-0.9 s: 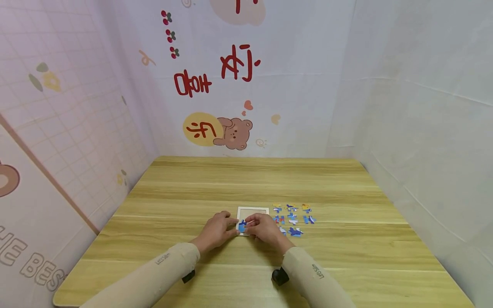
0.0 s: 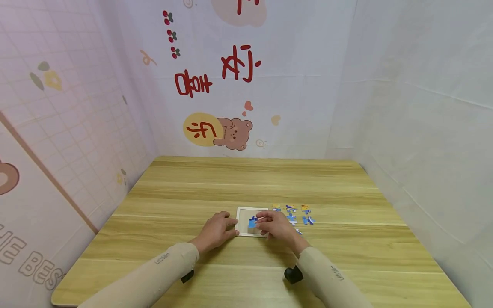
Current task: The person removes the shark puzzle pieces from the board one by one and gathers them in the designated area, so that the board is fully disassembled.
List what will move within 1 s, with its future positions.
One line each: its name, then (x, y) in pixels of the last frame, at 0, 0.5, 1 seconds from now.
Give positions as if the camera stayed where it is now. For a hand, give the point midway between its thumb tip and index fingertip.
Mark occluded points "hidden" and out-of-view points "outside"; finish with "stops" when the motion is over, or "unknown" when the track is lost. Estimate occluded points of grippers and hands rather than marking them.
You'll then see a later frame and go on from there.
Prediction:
blue shark puzzle piece: (253, 222) (272, 220) (293, 218)
right hand: (256, 224) (275, 221) (298, 219)

